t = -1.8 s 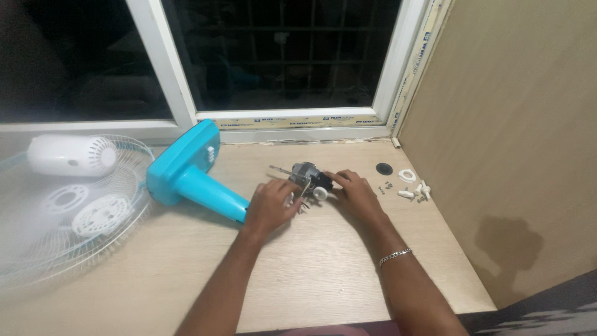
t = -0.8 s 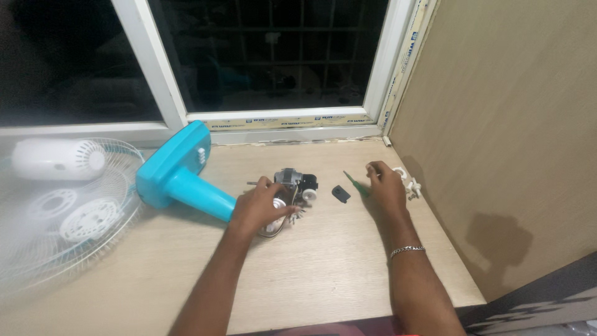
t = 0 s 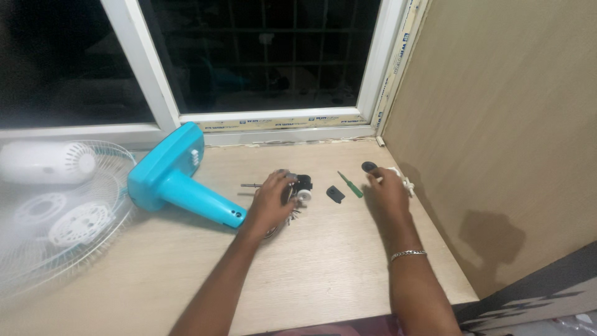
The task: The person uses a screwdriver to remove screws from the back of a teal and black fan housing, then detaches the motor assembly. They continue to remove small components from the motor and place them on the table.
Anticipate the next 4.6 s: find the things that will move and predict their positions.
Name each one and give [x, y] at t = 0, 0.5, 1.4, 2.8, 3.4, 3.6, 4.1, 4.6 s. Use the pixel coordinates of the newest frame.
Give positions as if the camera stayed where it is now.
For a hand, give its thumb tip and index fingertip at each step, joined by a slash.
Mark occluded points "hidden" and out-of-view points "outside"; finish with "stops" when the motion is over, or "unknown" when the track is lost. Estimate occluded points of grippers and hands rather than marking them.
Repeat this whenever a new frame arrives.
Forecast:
left hand: [297, 201]/[295, 180] [284, 206]/[270, 195] [287, 201]/[281, 191] [292, 208]/[291, 203] [290, 198]/[289, 193] [289, 198]/[289, 196] [286, 191]/[289, 193] [293, 204]/[290, 199]
right hand: [365, 178]/[364, 176] [301, 224]/[305, 216] [292, 225]/[294, 224] [304, 204]/[307, 201] [305, 194]/[302, 188] [306, 194]/[302, 187] [302, 191]/[302, 186] [305, 190]/[299, 183]

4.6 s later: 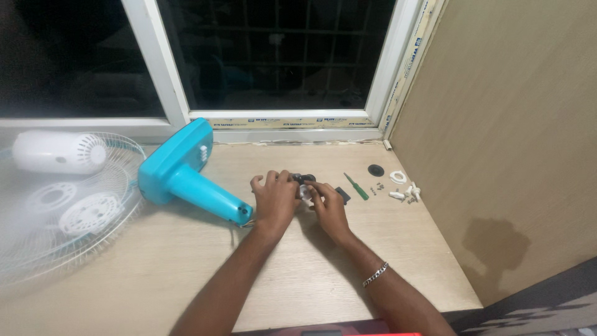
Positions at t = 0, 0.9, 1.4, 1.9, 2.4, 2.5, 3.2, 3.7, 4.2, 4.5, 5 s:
small metal screw: [372, 189] [372, 189] hidden hidden hidden hidden [307, 197] stops
left hand: [298, 202]/[295, 197] [305, 208]/[308, 171] stops
right hand: [310, 190]/[305, 182] [315, 198]/[319, 188] [372, 188]/[374, 181] [372, 187]/[367, 189] [363, 186]/[364, 185] [357, 189]/[358, 180] [312, 201]/[308, 197] [309, 201]/[307, 198] stops

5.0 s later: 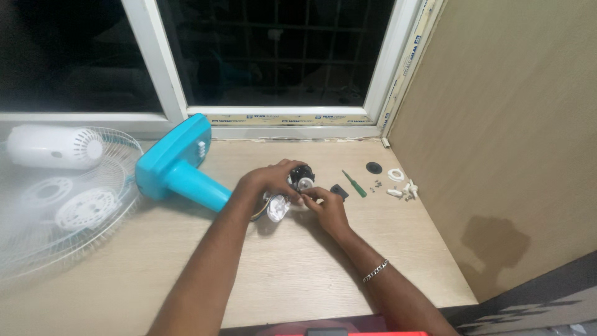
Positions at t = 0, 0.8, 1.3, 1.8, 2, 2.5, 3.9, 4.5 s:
left hand: [296, 206]/[304, 165] [308, 174]/[302, 166] [306, 186]/[302, 163] [306, 172]/[300, 163] [308, 172]/[300, 163] [313, 179]/[302, 168] [310, 173]/[299, 164] [308, 174]/[298, 165]
right hand: [305, 199]/[303, 192] [305, 198]/[305, 195] [307, 195]/[306, 191] [306, 194]/[305, 189] [307, 193]/[309, 189] [308, 190]/[319, 194] stops

